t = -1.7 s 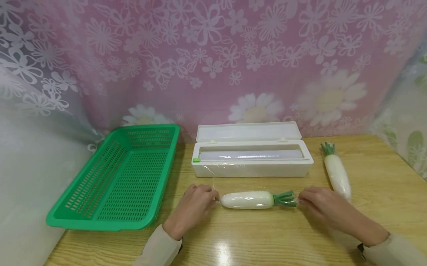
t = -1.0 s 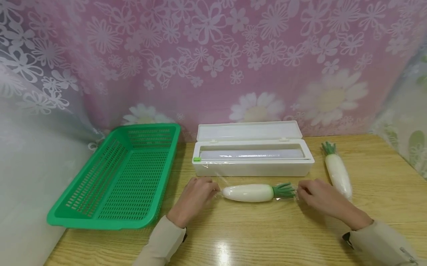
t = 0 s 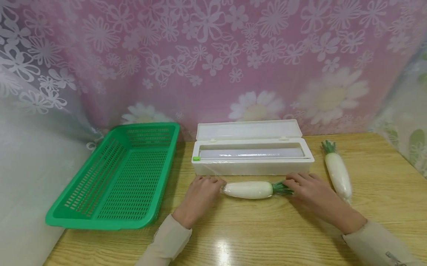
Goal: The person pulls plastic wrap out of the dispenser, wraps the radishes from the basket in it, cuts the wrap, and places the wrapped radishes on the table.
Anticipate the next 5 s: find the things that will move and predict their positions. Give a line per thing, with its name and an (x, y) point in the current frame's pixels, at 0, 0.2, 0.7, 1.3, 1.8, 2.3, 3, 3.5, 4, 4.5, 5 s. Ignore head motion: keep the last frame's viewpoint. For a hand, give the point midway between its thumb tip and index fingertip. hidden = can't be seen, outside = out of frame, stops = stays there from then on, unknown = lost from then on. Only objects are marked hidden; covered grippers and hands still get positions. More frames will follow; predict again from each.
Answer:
white radish with green leaves: (256, 190) (256, 189) (255, 182) stops
clear plastic wrap sheet: (254, 182) (255, 180) (254, 177) (253, 175) (253, 176) (246, 176) stops
left hand: (226, 185) (223, 184) (223, 179) (225, 179) (217, 168) (207, 155) stops
right hand: (288, 190) (290, 185) (291, 177) (289, 174) (286, 173) (274, 161) (232, 152) (199, 158) (201, 158) (204, 161) (221, 157)

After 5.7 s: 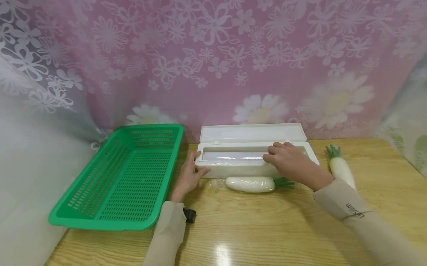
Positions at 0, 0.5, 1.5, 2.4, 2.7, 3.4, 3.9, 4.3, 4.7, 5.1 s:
left hand: (210, 160) (210, 160) (205, 160) (216, 163) (217, 163) (216, 166) stops
right hand: (275, 160) (305, 159) (311, 162) (306, 166) (305, 165) (307, 165) (308, 165) (309, 165) (308, 166) (308, 170)

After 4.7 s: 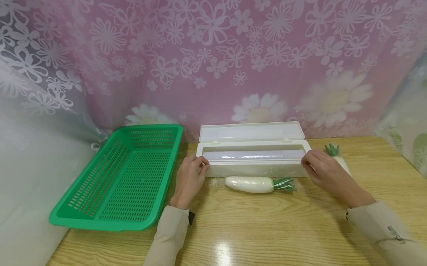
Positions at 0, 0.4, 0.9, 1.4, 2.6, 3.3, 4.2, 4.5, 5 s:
left hand: (213, 166) (214, 167) (213, 168) (212, 176) (214, 187) (214, 189) (223, 178) stops
right hand: (307, 165) (306, 169) (306, 169) (308, 172) (306, 185) (295, 182) (291, 176) (296, 181) (298, 183)

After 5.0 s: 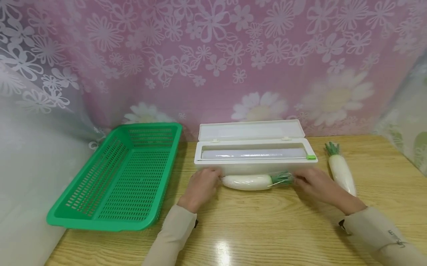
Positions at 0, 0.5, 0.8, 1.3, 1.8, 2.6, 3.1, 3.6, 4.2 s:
white radish with green leaves: (256, 182) (258, 187) (259, 188) (257, 188) (258, 188) (256, 187) (265, 187) (292, 182) (321, 179)
clear plastic wrap sheet: (256, 182) (258, 187) (259, 188) (257, 188) (258, 188) (256, 187) (265, 187) (292, 182) (321, 179)
left hand: (223, 180) (227, 183) (230, 188) (227, 188) (228, 187) (227, 185) (241, 190) (268, 193) (305, 205)
right hand: (298, 182) (300, 187) (299, 190) (300, 190) (300, 194) (296, 188) (302, 182) (328, 165) (342, 151)

